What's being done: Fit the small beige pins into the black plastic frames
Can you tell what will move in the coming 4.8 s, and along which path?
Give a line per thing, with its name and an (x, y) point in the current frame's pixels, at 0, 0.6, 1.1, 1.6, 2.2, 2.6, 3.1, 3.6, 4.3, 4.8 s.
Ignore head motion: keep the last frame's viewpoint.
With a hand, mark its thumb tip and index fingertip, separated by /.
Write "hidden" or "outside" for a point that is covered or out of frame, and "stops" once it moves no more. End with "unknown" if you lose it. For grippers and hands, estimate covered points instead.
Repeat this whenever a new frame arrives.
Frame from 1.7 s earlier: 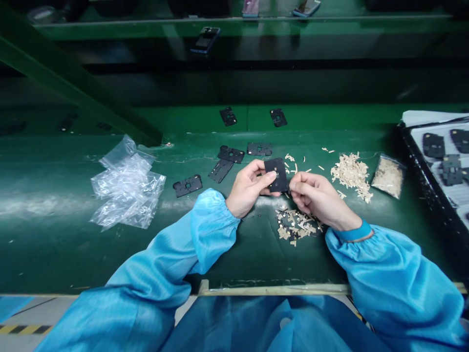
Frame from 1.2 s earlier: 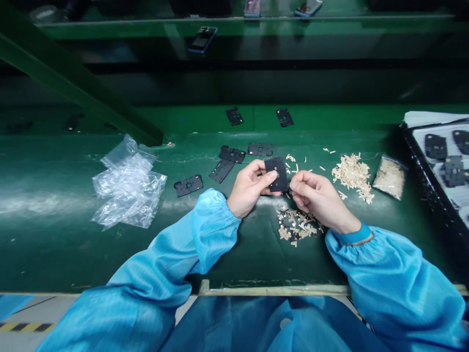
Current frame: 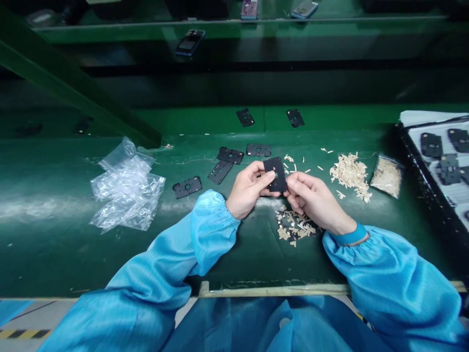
black plastic frame: (276, 174) (269, 169) (276, 177) (278, 180) (273, 176) (278, 180) (276, 179) (277, 184) hidden hidden
black plastic frame: (245, 117) (245, 117) (245, 117) (245, 117) (245, 117) (245, 117) (245, 117) (245, 117) (245, 117) (292, 113)
left hand: (278, 174)/(271, 174) (270, 168)/(263, 167) (279, 178)/(270, 176) (279, 180)/(270, 181) (274, 175)/(263, 178) (280, 181)/(271, 183) (279, 176)/(267, 179) (285, 182)/(271, 184) (274, 170)/(277, 179) (273, 171)/(277, 180)
right hand: (287, 180)/(288, 191) (291, 178)/(287, 183) (295, 176)/(296, 175) (298, 174)/(303, 186) (291, 182)/(301, 190) (296, 174)/(300, 185) (297, 173)/(294, 169) (285, 184)/(294, 184) (290, 173)/(289, 178) (296, 121)/(297, 124)

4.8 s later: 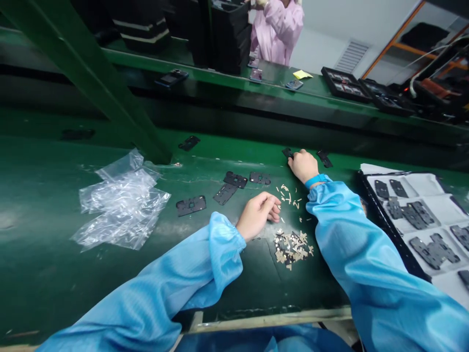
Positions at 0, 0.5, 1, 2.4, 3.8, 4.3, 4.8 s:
black plastic frame: (289, 154) (276, 200) (272, 199) (275, 209) (268, 197) stops
left hand: (276, 197)/(277, 205) (279, 197)/(273, 196) (276, 195)/(266, 194) (284, 216)/(278, 213) (278, 201)/(270, 199) (285, 208)/(276, 201) (282, 203)/(273, 201)
right hand: (289, 159)/(290, 161) (285, 199)/(290, 214) (286, 231)/(286, 230) (289, 232)/(291, 238) (283, 210)/(283, 213) (282, 211)/(283, 216) (279, 208)/(282, 210)

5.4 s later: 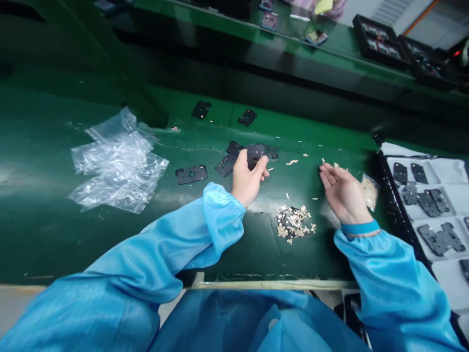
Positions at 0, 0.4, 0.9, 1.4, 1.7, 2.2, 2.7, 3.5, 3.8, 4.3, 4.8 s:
black plastic frame: (256, 156) (245, 152) (259, 155) (272, 168) (272, 168) (268, 171) (270, 171) stops
small beige pin: hidden hidden (295, 163) (285, 177) (283, 181) (280, 180) (286, 172) (284, 179) (282, 178) (285, 176) (288, 183)
left hand: (268, 157)/(260, 159) (254, 150)/(251, 152) (270, 158)/(267, 159) (284, 176)/(278, 171) (282, 176)/(277, 171) (281, 177)/(273, 171) unknown
right hand: (328, 167)/(332, 171) (271, 164)/(275, 167) (296, 166)/(298, 170) (285, 180)/(286, 177) (284, 181)/(285, 184) (284, 182)/(283, 183) (288, 181)/(289, 178) (288, 181)/(289, 182) (287, 184)/(284, 183) (303, 171)/(303, 177) (289, 182)/(289, 191)

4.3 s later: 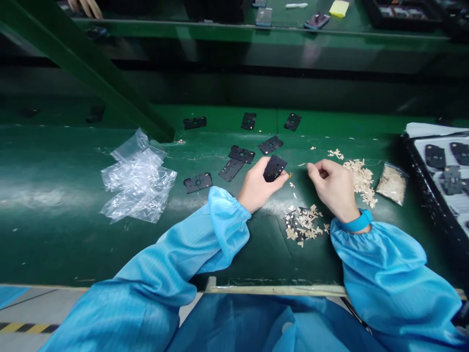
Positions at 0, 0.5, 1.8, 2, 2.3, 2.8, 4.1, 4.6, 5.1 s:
black plastic frame: (274, 168) (274, 168) (282, 167) (283, 174) stops
small beige pin: (290, 175) (293, 182) (296, 177) (297, 178) (291, 182) (289, 185) (291, 186) stops
left hand: (287, 176)/(280, 169) (292, 180)/(279, 165) (285, 171)/(275, 167) (289, 176)/(277, 170) (286, 173)/(272, 168) (287, 175)/(271, 173) stops
right hand: (310, 167)/(311, 174) (293, 182)/(295, 191) (297, 180)/(303, 180) (298, 181)/(302, 181) (292, 187)/(297, 187) (291, 188)/(294, 188) (291, 186)/(296, 186) (292, 186)/(295, 186) (294, 184)/(297, 187)

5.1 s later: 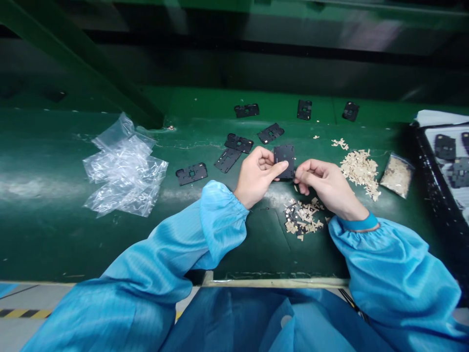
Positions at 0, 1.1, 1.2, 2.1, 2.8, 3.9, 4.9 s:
black plastic frame: (284, 161) (292, 161) (293, 163) (286, 157) (282, 155) (338, 79) (354, 89)
black plastic frame: (247, 110) (247, 110) (247, 110) (247, 110) (247, 110) (247, 110) (291, 140)
left hand: (294, 164)/(273, 163) (293, 164)/(277, 163) (294, 165)/(278, 164) (289, 158)/(276, 163) (287, 157)/(268, 163) (278, 151)/(277, 160) (280, 157)/(280, 153)
right hand: (296, 175)/(298, 179) (295, 177)/(301, 183) (296, 178)/(301, 185) (289, 181)/(295, 177) (293, 172)/(294, 173) (302, 142)/(304, 146) (302, 136)/(300, 143)

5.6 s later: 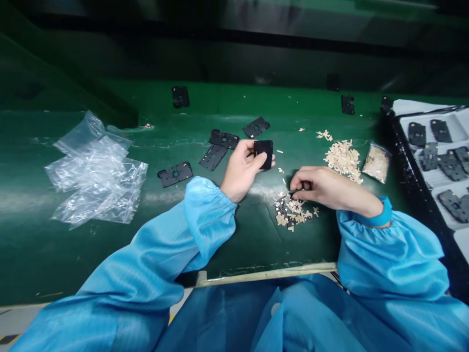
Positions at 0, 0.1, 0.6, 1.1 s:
black plastic frame: (263, 154) (261, 155) (273, 159) (259, 155)
left hand: (266, 153)/(261, 147) (266, 149)/(259, 147) (283, 166)/(277, 163) (282, 166)/(276, 160)
right hand: (294, 194)/(295, 193) (294, 195)/(294, 195) (292, 170)/(293, 171) (287, 169)/(281, 172)

